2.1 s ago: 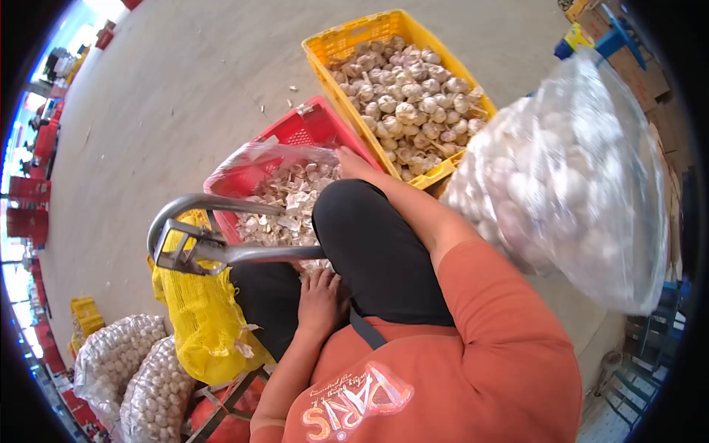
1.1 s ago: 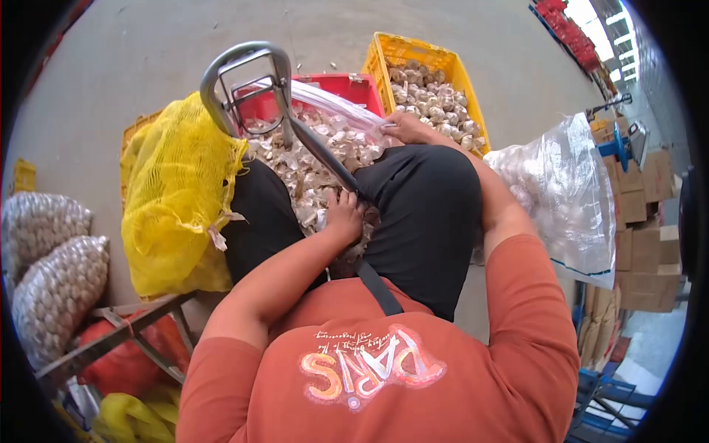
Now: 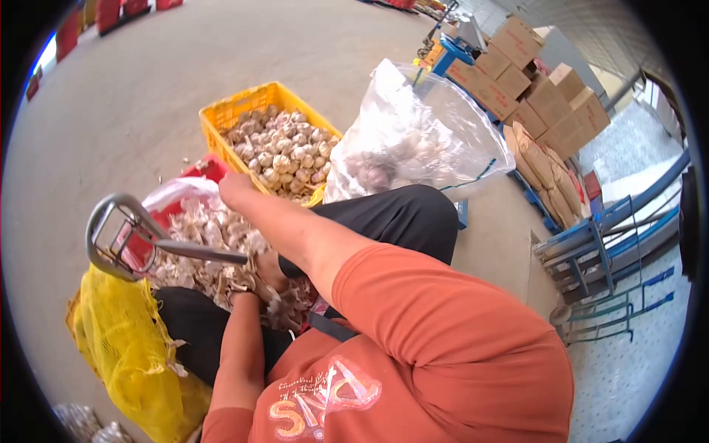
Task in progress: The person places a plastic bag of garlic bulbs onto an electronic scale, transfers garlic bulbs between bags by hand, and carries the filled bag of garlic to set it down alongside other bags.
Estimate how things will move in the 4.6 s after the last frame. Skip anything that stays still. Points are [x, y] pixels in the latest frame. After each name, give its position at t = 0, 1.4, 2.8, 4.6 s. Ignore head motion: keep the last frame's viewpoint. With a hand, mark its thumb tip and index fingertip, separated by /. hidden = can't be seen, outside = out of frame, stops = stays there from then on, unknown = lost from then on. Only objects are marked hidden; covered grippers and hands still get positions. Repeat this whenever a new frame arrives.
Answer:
yellow mesh sack: [133, 354] [133, 354] [124, 399] [136, 378]
pink plastic liner with garlic peels: [199, 233] [192, 247] [199, 234] [199, 234]
left hand: [265, 276]/[261, 269] [239, 290]/[233, 289] unknown
right hand: [226, 189]/[227, 189] [237, 210]/[237, 203] [102, 413]/[81, 402] [204, 414]/[187, 410]

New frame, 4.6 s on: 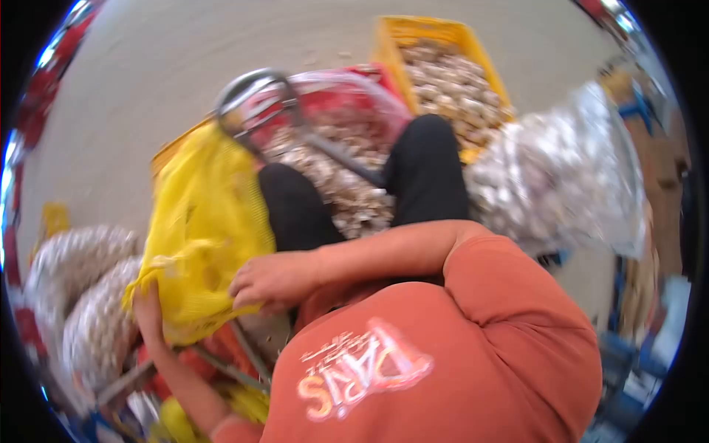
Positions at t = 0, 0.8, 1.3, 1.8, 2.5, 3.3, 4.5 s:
large clear plastic bag of garlic: [554, 183] [554, 183] [559, 187] [572, 178] [572, 181] [550, 171] [537, 163]
yellow mesh sack: [205, 238] [204, 215] stops
left hand: [154, 284]/[148, 280] outside [168, 86]/[173, 85] [193, 29]/[197, 31] [189, 38]/[192, 44] [595, 158]/[574, 135] [553, 120]/[528, 131]
right hand: [264, 310]/[248, 299] [589, 86]/[597, 89] [632, 204]/[649, 227] [620, 243]/[614, 256] [624, 235]/[615, 251] [638, 180]/[633, 182] [635, 163]/[627, 160]

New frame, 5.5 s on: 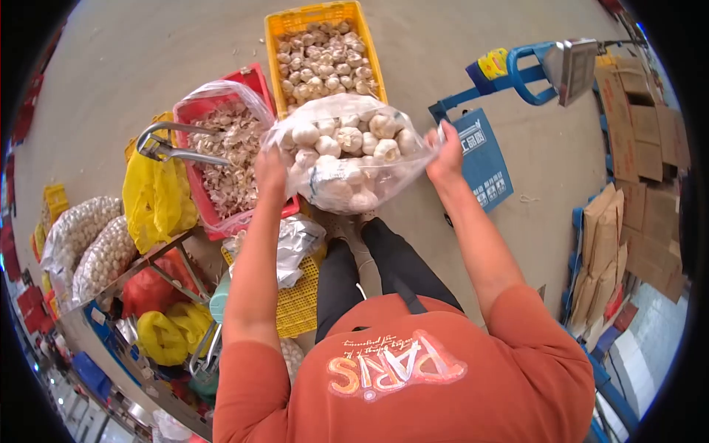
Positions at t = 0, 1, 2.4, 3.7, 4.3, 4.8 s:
large clear plastic bag of garlic: [349, 153] [368, 240] [415, 212] [543, 327] [586, 305] [600, 274]
left hand: [280, 151]/[283, 150] [331, 305]/[327, 309] [343, 266]/[350, 254] [492, 395]/[492, 391] [535, 377]/[533, 383] [563, 321]/[566, 323]
right hand: [444, 127]/[442, 144] [446, 271]/[451, 275] [456, 207]/[445, 209] [569, 324]/[558, 326] [600, 329]/[593, 329] [613, 290]/[606, 290]

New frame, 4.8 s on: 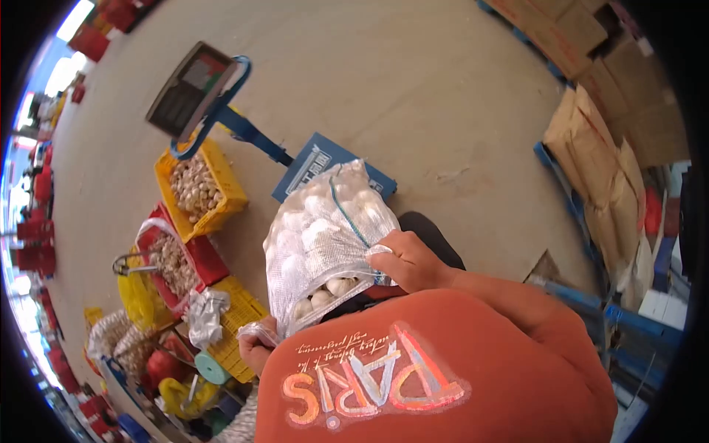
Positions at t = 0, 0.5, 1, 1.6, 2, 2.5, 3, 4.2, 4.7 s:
large clear plastic bag of garlic: [327, 244] [330, 201] [303, 158] [317, 156] [313, 152] [306, 153] [307, 147] [309, 141] [312, 153]
left hand: [267, 331]/[266, 333] [261, 241]/[270, 244] [241, 140]/[250, 142] [259, 119]/[259, 124] [266, 111]/[250, 118] [258, 116]/[245, 120] [237, 124]/[228, 130] [300, 126]/[274, 100] [282, 138]/[272, 132]
right hand: [374, 258]/[374, 263] [397, 153]/[395, 172] [329, 55]/[334, 70] [299, 83]/[301, 83] [285, 83]/[290, 82] [287, 78]/[288, 61] [310, 144]/[295, 128] [321, 127]/[324, 100] [356, 82]/[364, 66]

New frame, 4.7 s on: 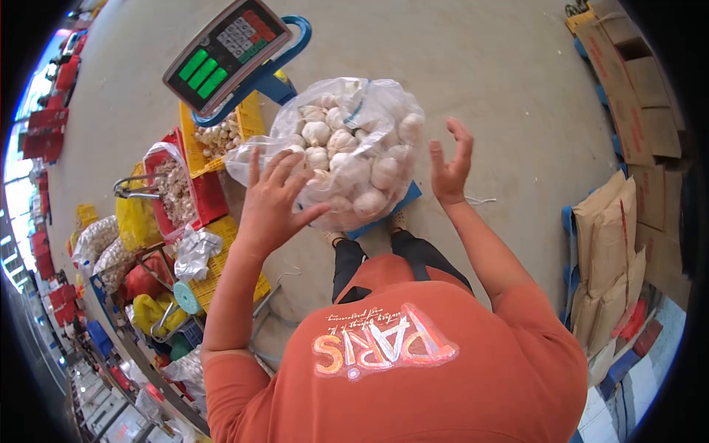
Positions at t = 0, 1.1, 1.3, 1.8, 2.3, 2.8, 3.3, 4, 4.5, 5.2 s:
empty clear plastic bag with blue stripe: [196, 251] [196, 251] [196, 251] [193, 253] [184, 264] [183, 268] [199, 284] [171, 193] [139, 208] [254, 337]
empty clear plastic bag with blue stripe: hidden hidden hidden [203, 257] [193, 266] [194, 271] [204, 272] [269, 278] [241, 295] [239, 306]
left hand: [318, 196]/[309, 178] [234, 290]/[242, 291] [221, 269]/[222, 271] [194, 253]/[195, 252] [186, 283]/[187, 282] [196, 288]/[196, 286] [209, 296]/[214, 292] [228, 335]/[232, 339] [189, 295]/[194, 292] [215, 344]/[220, 348]
right hand: [430, 143]/[448, 123] [316, 200]/[284, 166] [339, 185]/[323, 149] [362, 187]/[367, 160] [179, 241]/[180, 238] [178, 271]/[179, 267] [154, 281]/[156, 278] [52, 153]/[66, 130] [152, 238]/[149, 225] [255, 352]/[257, 346]

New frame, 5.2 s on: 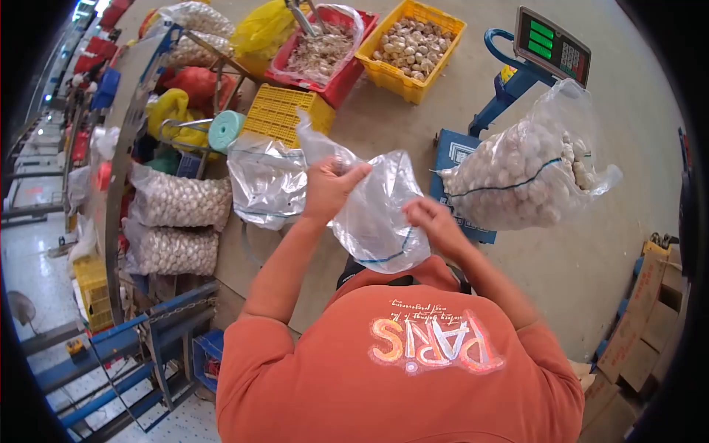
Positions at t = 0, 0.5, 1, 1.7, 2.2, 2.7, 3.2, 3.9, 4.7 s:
empty clear plastic bag with blue stripe: [374, 208] [334, 253] [416, 225] [544, 191] [566, 192] [556, 193] [555, 190] [597, 219] [467, 209]
white garlic bulb: hidden hidden hidden hidden hidden [559, 137] [570, 130] [548, 139] [418, 221]
white garlic bulb: hidden hidden hidden hidden hidden hidden [564, 146] [513, 189] hidden
left hand: [368, 168]/[358, 179] [320, 231]/[325, 234] [360, 233]/[360, 223] [455, 193]/[459, 190] [473, 173]/[473, 171] [476, 177]/[478, 175] [486, 176]/[481, 172] [523, 181]/[509, 176] [386, 199]/[397, 210]
right hand: [405, 219]/[400, 217] [394, 205]/[394, 208] [374, 231]/[379, 229] [555, 163]/[541, 140] [551, 161]/[545, 145] [555, 149]/[559, 129] [570, 126]/[565, 126] [556, 144]/[541, 129] [422, 218]/[410, 209]

